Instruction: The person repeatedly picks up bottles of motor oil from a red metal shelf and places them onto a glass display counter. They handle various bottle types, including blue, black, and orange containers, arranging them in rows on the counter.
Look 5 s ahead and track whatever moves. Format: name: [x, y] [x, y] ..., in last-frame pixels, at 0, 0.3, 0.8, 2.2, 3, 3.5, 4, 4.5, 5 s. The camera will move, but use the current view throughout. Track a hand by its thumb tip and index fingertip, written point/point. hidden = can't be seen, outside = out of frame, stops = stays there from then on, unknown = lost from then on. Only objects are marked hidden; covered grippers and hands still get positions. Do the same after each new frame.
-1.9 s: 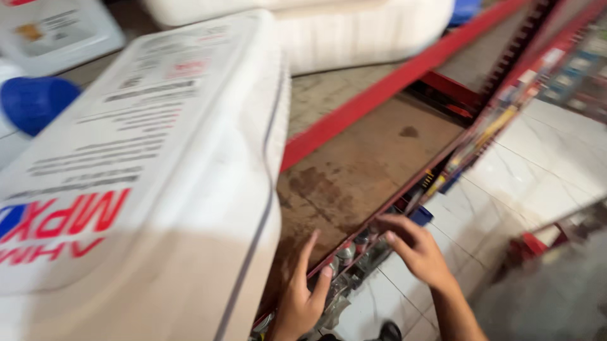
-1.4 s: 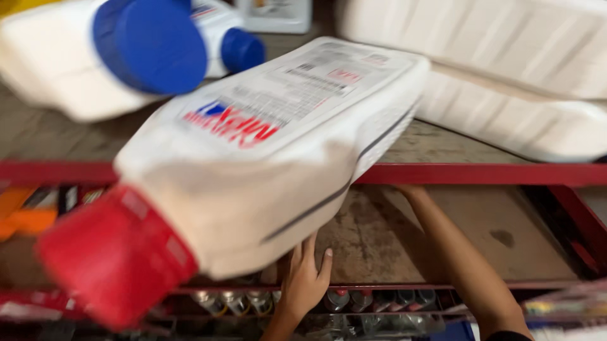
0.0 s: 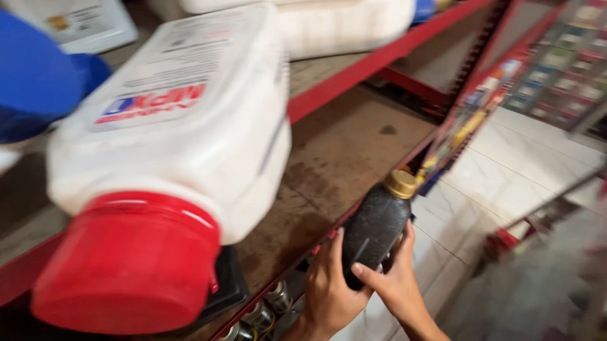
black oil bottle with gold cap: [376, 227] [427, 322] outside outside outside stops
left hand: [373, 270]/[337, 228] [410, 327]/[397, 273] outside outside outside outside [333, 290]/[323, 261] [326, 219]/[318, 215] [273, 192]/[246, 181]
right hand: [359, 266]/[399, 215] [438, 340]/[461, 304] outside outside outside outside [352, 292]/[343, 277] [303, 170]/[299, 165] [253, 143]/[251, 140]

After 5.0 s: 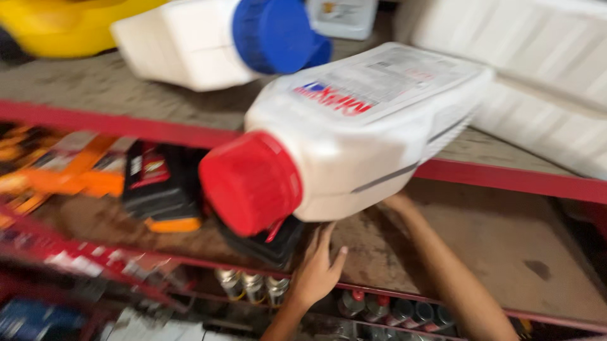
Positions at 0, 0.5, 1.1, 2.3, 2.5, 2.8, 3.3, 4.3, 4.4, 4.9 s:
left hand: [345, 249]/[332, 219] [356, 249]/[341, 221] [373, 317]/[375, 287] outside outside unknown
right hand: [374, 185]/[374, 181] [376, 200]/[378, 197] [450, 268]/[449, 259] outside outside outside outside unknown

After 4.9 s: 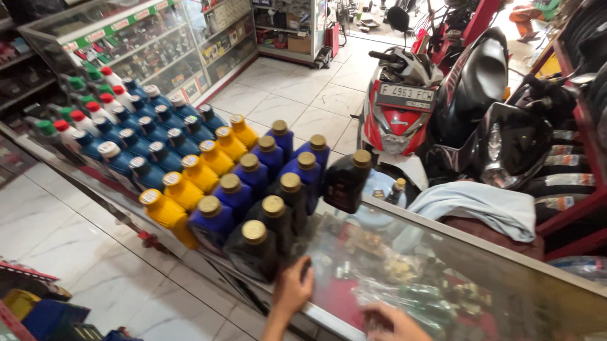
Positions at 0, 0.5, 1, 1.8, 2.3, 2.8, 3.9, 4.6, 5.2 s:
black oil bottle with gold cap: hidden hidden hidden hidden hidden hidden outside [324, 338] [391, 285]
left hand: [312, 270]/[308, 257] [309, 313]/[308, 303] outside outside unknown
right hand: [373, 323]/[363, 308] outside outside unknown

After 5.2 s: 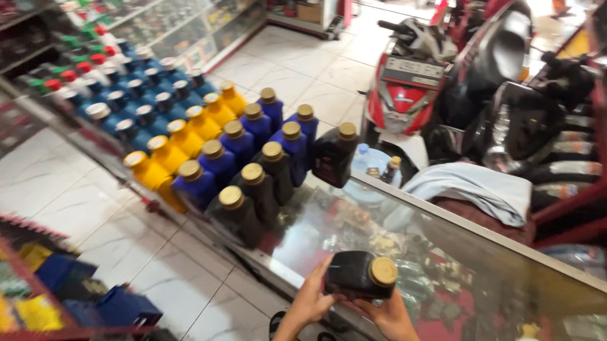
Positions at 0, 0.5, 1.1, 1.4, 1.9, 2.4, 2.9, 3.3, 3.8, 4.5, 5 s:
black oil bottle with gold cap: [358, 276] [341, 215] [331, 171] [317, 159] stops
left hand: [345, 298]/[336, 252] [318, 239]/[308, 209] [311, 234]/[302, 208] [309, 232]/[302, 209] [301, 247]/[291, 226] outside outside outside outside outside outside
right hand: [357, 303]/[366, 277] [337, 236]/[351, 218] [322, 191]/[345, 179] [328, 233]/[340, 216] [317, 315]/[307, 309] [260, 325]/[251, 311] outside unknown

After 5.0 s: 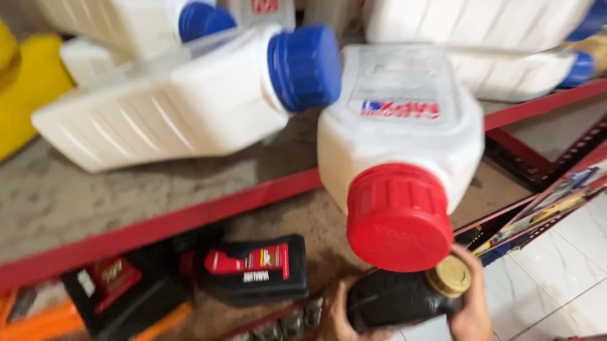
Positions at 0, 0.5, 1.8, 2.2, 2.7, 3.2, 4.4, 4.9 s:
black oil bottle with gold cap: [403, 296] outside outside outside outside stops
black Yamalube bottle with red cap: [247, 265] [247, 265] hidden hidden hidden hidden [302, 241] [324, 310]
left hand: [390, 326]/[362, 276] outside outside outside outside outside outside outside
right hand: [438, 290]/[447, 247] outside outside outside outside outside [300, 291]/[276, 225] outside/[337, 291]

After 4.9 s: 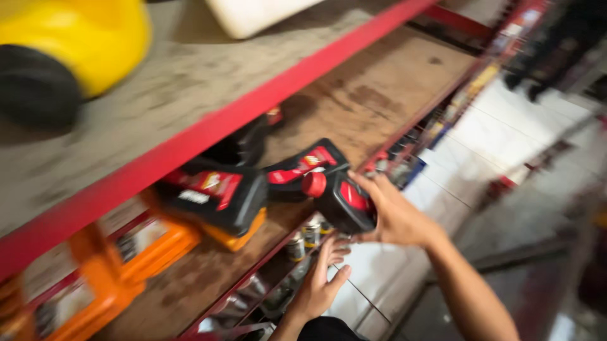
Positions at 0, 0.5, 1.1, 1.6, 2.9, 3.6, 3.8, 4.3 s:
black Yamalube bottle with red cap: [343, 199] [476, 314] outside outside outside stops
left hand: [350, 269]/[342, 238] [443, 317]/[440, 298] outside outside outside [390, 262]/[389, 246] [356, 263]/[355, 249] [343, 261]/[344, 247]
right hand: [358, 242]/[354, 174] outside/[476, 314] outside outside outside [402, 237]/[394, 211] [334, 208]/[319, 171] [319, 195]/[282, 161]

